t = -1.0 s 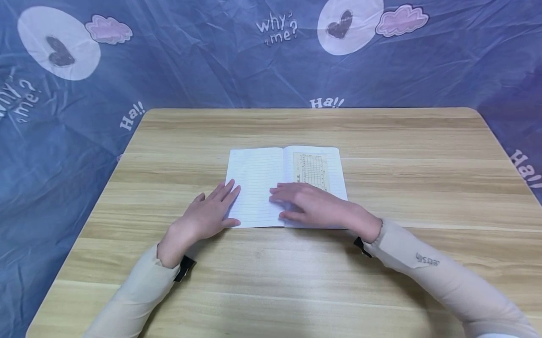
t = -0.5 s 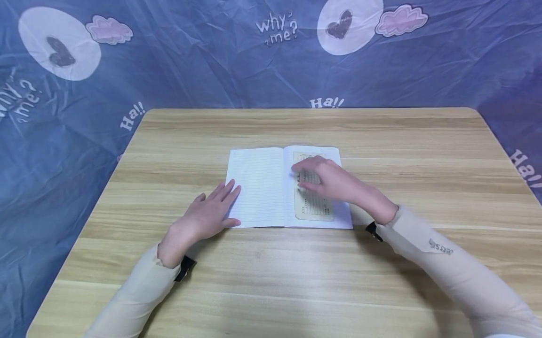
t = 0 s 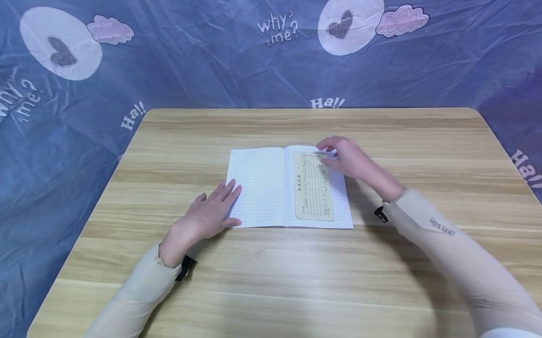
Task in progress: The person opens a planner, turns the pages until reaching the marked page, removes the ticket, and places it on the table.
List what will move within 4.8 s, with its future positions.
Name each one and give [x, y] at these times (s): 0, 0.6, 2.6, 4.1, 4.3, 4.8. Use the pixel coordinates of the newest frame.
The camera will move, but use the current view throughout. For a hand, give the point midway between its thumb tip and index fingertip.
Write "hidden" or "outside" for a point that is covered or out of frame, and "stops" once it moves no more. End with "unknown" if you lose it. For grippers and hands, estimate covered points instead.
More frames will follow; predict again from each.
cream printed paper ticket: [314, 187] [315, 187] [370, 189] stops
right hand: [326, 154] [329, 157] [389, 160] [350, 196] [342, 210] [341, 211]

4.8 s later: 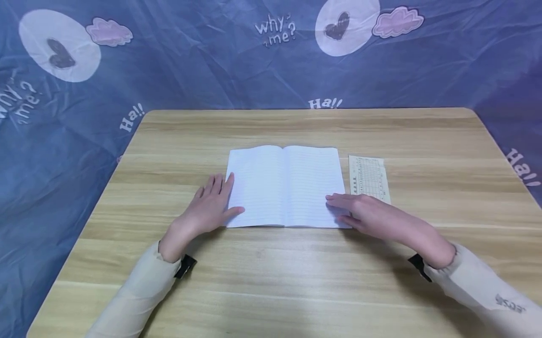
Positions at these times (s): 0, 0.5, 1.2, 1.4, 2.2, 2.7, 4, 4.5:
green-covered lined planner: [285, 186] [285, 186] [285, 186] [286, 185] [285, 185] [288, 183] [304, 184] [317, 182]
left hand: [242, 193] [242, 191] [244, 187] [245, 185] [241, 180] [249, 166] [311, 169] [300, 206]
right hand: [340, 210] [340, 210] [340, 210] [340, 210] [341, 211] [330, 198] [312, 150] [341, 162]

